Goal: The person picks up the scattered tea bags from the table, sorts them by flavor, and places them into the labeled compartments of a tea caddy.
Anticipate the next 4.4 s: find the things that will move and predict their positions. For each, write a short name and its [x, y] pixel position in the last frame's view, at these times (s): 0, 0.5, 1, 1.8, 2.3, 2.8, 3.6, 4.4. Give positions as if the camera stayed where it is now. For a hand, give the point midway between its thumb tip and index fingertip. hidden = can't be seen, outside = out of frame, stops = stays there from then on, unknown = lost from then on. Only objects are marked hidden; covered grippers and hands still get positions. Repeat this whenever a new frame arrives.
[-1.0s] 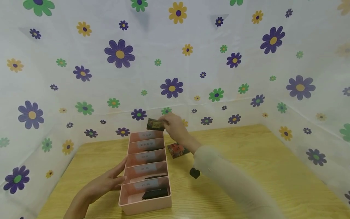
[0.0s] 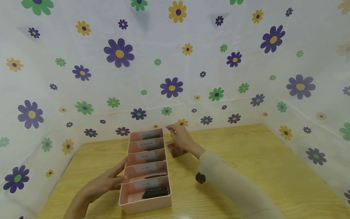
red and black tea bag: [177, 150] [176, 150] [178, 150] [183, 155] [188, 157] [190, 156] [185, 150] [150, 164]
right hand: [170, 129] [180, 144] [181, 152] [186, 147] [187, 155] [191, 152] [187, 141] [157, 161]

